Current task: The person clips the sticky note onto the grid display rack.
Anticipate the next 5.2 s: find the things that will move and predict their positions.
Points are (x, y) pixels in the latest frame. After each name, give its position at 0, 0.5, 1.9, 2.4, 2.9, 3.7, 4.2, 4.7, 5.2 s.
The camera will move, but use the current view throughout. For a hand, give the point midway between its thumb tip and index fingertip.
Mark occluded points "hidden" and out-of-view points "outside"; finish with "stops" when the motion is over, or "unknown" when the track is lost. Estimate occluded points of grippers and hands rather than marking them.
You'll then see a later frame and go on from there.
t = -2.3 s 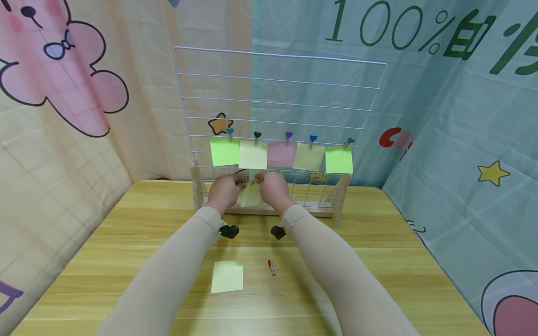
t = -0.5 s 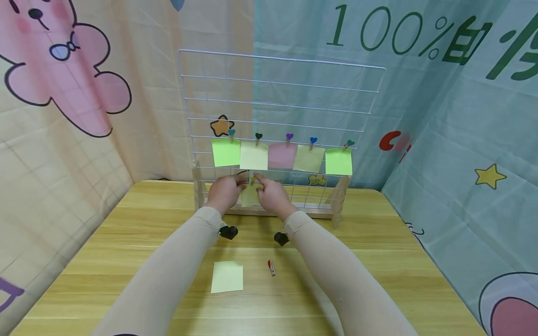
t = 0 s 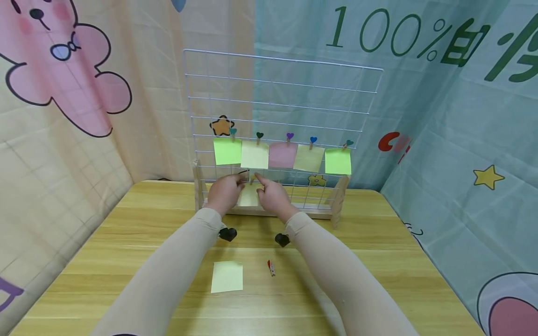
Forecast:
pale yellow sticky note: (228, 277) (228, 277) (228, 277) (228, 277) (228, 277) (228, 276) (228, 278) (230, 279) (237, 269)
wooden clip with red heart: (271, 268) (271, 268) (271, 268) (271, 268) (271, 268) (272, 267) (274, 265) (277, 268) (282, 264)
left hand: (244, 182) (243, 183) (223, 222) (223, 240) (220, 262) (219, 274) (219, 276) (220, 270) (230, 257)
right hand: (253, 180) (255, 188) (269, 227) (269, 240) (267, 253) (267, 270) (272, 273) (275, 276) (281, 268)

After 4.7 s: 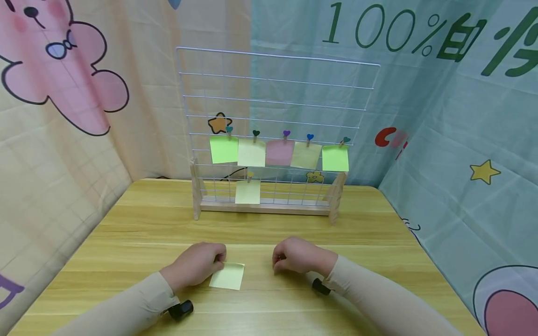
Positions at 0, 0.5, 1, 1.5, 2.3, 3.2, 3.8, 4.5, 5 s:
pale yellow sticky note: (228, 275) (235, 266) (249, 244) (259, 226) (267, 206) (273, 197) (274, 194) stops
wooden clip with red heart: (275, 264) (280, 260) (283, 260) (285, 261) (286, 260) (288, 259) (289, 257) (291, 236) (290, 214)
left hand: (218, 267) (228, 254) (242, 233) (251, 216) (259, 196) (265, 183) stops
right hand: (273, 272) (279, 264) (282, 261) (284, 262) (285, 259) (288, 257) (289, 254) (290, 236) (289, 215)

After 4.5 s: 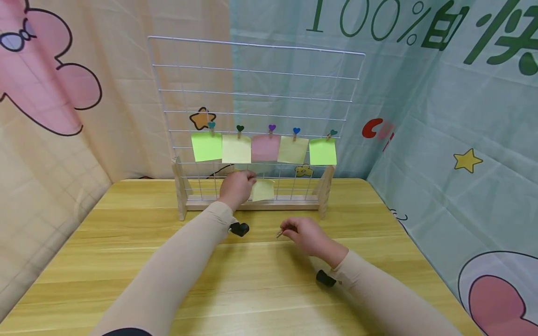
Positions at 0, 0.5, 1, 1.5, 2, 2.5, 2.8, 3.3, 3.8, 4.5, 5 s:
wooden clip with red heart: (281, 233) (279, 211) (279, 199) (277, 191) (274, 184) (272, 180) (271, 180) stops
right hand: (280, 234) (278, 213) (276, 199) (274, 190) (272, 183) (270, 179) stops

